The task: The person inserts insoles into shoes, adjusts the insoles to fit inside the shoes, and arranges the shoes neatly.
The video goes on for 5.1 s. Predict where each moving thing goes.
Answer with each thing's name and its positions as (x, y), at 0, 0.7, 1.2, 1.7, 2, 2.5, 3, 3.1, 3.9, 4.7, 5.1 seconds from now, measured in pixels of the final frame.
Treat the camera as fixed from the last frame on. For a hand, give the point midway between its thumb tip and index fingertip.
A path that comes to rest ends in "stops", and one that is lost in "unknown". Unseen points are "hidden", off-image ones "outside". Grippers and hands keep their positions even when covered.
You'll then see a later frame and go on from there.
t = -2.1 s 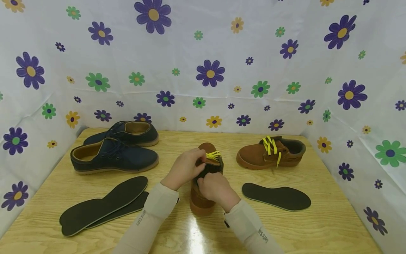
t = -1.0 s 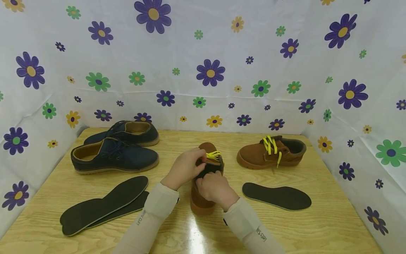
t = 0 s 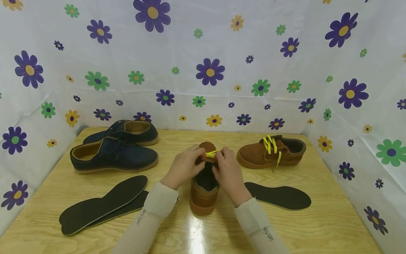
right hand: (208, 161) (209, 158) (208, 160) (210, 160) (210, 161) (212, 162) (217, 165) (219, 165) (272, 144) (293, 140) (291, 140)

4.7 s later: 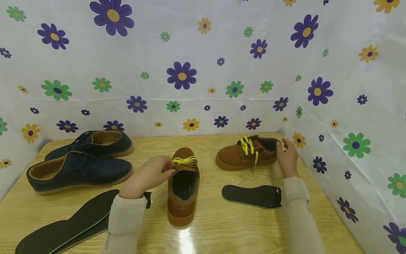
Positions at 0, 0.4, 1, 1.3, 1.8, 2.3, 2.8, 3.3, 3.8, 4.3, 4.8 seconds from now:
brown shoe with yellow laces: (249, 154) (249, 154) (248, 154) (247, 155) (247, 157) (245, 159) (242, 160) (235, 160) (226, 162) (220, 164) (216, 172)
right hand: (269, 139) (267, 140) (266, 142) (266, 145) (267, 149) (264, 153) (259, 158) (253, 158) (238, 161) (228, 166) (221, 175)

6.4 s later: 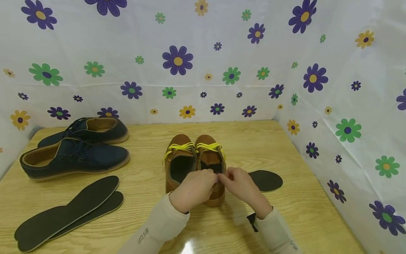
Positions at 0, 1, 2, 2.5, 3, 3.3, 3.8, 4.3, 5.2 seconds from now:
brown shoe with yellow laces: (211, 164) (210, 166) (212, 166) (212, 166) (212, 173) stops
black insole: (259, 181) (247, 178) (256, 178) (254, 169) (247, 162) (238, 160) (228, 160) (228, 156) (218, 118)
left hand: (205, 182) (205, 182) (206, 183) (207, 182) (197, 162) (198, 153) (199, 153) (202, 158) (191, 138)
right hand: (216, 176) (231, 177) (243, 175) (242, 167) (236, 162) (229, 161) (217, 161) (213, 160) (218, 136)

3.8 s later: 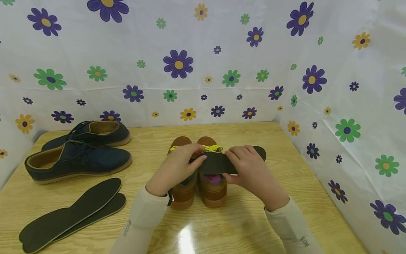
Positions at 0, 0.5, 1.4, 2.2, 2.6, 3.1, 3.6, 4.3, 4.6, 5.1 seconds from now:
black insole: (228, 161) (228, 156) (218, 119) (212, 110) (209, 119) (202, 143) (205, 142) (212, 142) (220, 139) (251, 130)
left hand: (200, 154) (203, 159) (191, 139) (208, 150) (207, 146) (168, 127) (173, 132) (186, 135) (190, 137) (207, 153)
right hand: (217, 162) (214, 160) (218, 137) (217, 136) (221, 137) (219, 150) (219, 143) (210, 141) (218, 139) (242, 131)

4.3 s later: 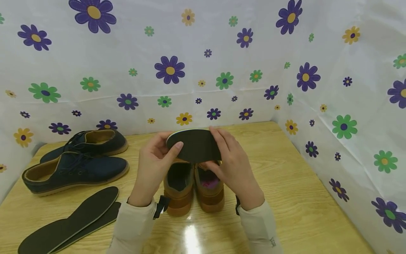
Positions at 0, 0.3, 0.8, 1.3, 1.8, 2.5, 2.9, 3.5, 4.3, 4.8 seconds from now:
black insole: (201, 146) (209, 142) (240, 132) (249, 136) (236, 159) (225, 201) (215, 191) (210, 184) (210, 183) (208, 178)
left hand: (176, 140) (181, 142) (200, 157) (201, 162) (201, 156) (203, 151) (201, 154) stops
right hand: (201, 145) (209, 143) (233, 133) (243, 135) (232, 151) (216, 182) (209, 174) (203, 166) (202, 182) (201, 183)

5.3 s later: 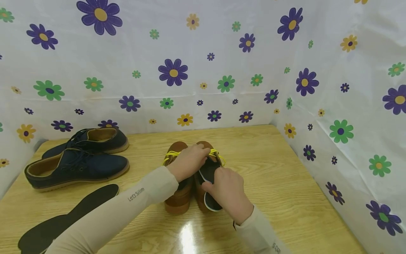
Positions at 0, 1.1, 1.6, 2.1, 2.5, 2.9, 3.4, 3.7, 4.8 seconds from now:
right hand: (204, 183) (204, 181) (202, 172) (202, 167) (199, 171) (202, 187) (206, 181) (206, 176) (207, 175)

